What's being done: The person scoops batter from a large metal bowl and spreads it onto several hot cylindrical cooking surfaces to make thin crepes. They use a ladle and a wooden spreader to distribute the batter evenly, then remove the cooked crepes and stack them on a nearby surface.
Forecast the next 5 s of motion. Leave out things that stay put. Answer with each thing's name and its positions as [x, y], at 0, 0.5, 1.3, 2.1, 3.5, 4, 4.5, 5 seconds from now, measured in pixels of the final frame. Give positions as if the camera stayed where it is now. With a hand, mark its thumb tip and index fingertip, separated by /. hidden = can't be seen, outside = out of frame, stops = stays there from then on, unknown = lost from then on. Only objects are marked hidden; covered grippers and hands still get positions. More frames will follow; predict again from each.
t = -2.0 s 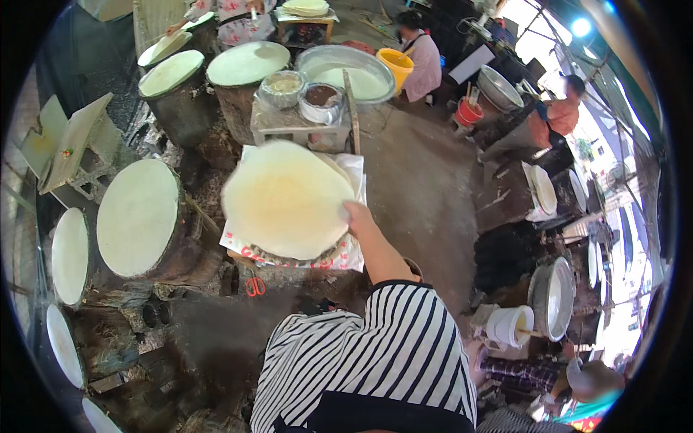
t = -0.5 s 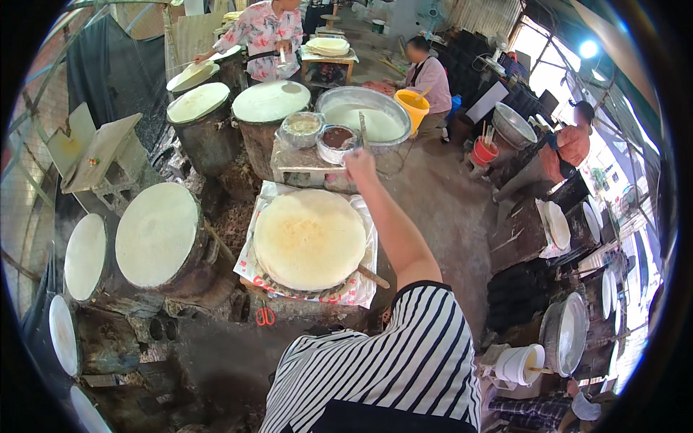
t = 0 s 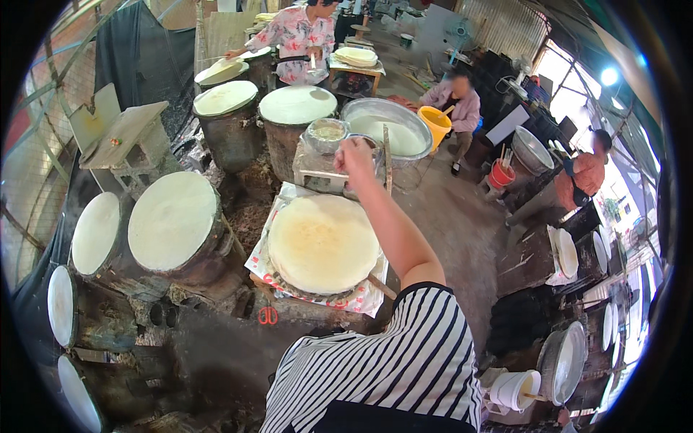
left hand: [201, 414]/[205, 410] outside outside outside outside outside outside outside
right hand: [342, 141]/[343, 147] [236, 333]/[250, 343] outside outside outside outside outside outside

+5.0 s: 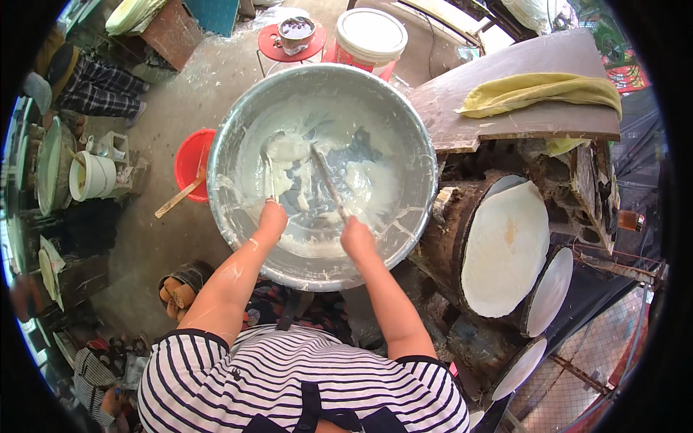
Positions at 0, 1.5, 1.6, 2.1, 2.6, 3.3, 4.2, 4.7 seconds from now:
metal ladle: [270, 176] [286, 232] [302, 243] [532, 369] [530, 403] [514, 388] [539, 371] [545, 369]
long flat spreader with wooden handle: [330, 187] [390, 240] [397, 252] [487, 372] [477, 396] [478, 384] [495, 389] [509, 374]
left hand: [280, 207]/[274, 205] [264, 253]/[261, 268] [267, 267]/[261, 283] [517, 384]/[504, 390] [527, 400]/[525, 400] [507, 380]/[513, 378] [525, 367]/[533, 364] [528, 374]/[528, 369]
right hand: [349, 227]/[350, 228] [388, 313]/[393, 301] [386, 324]/[386, 313] [471, 381]/[471, 379] [469, 401]/[469, 400] [472, 385]/[473, 384] [485, 390]/[487, 389] [498, 378]/[499, 376]

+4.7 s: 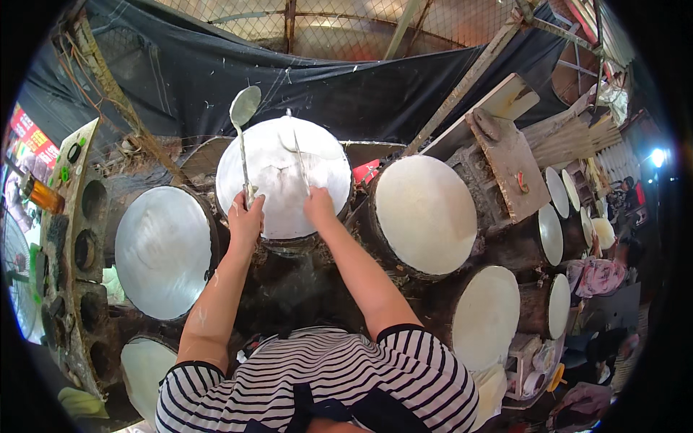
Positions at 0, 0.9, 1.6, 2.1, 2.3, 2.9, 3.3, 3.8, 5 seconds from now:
metal ladle: [243, 152] [214, 181] [207, 202] [203, 208] [198, 211] [188, 233] [188, 247] [180, 265] [230, 256]
long flat spreader with wooden handle: [302, 168] [309, 147] [280, 164] [278, 169] [273, 185] [259, 167] [307, 185] [259, 256] [270, 253]
left hand: [261, 199]/[257, 194] [240, 223]/[241, 226] [238, 238]/[240, 242] [235, 246]/[237, 248] [230, 246]/[233, 251] [224, 266]/[227, 268] [224, 282]/[226, 285] [209, 303]/[213, 307] [253, 295]/[256, 299]
right hand: [310, 200]/[309, 192] [321, 182]/[320, 174] [309, 183]/[303, 178] [310, 180]/[303, 174] [324, 190]/[314, 186] [308, 164]/[294, 162] [359, 185]/[354, 176] [263, 275]/[254, 290] [284, 268]/[286, 285]

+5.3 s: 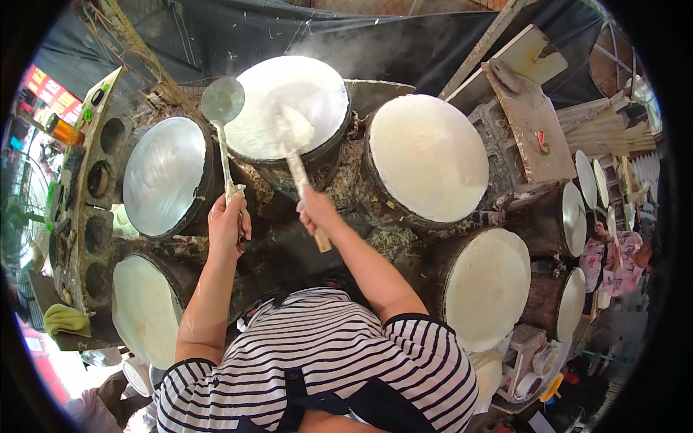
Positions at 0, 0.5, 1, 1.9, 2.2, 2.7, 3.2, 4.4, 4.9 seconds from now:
metal ladle: [224, 152] [231, 143] [222, 140] [220, 138] [234, 132] [235, 133] [232, 128] [216, 138] [151, 173]
long flat spreader with wooden handle: [299, 175] [311, 164] [318, 155] [344, 93] [337, 106] [331, 88] [330, 109] [275, 137] [286, 129]
left hand: [238, 193]/[242, 200] [247, 183]/[250, 190] [234, 178]/[237, 186] [227, 174]/[229, 182] [240, 170]/[239, 179] [241, 172]/[242, 182] [240, 165]/[240, 174] [200, 146]/[200, 153] [147, 209]/[152, 224]
right hand: [307, 187]/[302, 211] [320, 176]/[319, 201] [332, 179]/[339, 184] [345, 135]/[352, 125] [338, 145]/[344, 132] [346, 130]/[347, 118] [334, 146]/[336, 133] [283, 183]/[287, 167] [319, 161]/[315, 144]

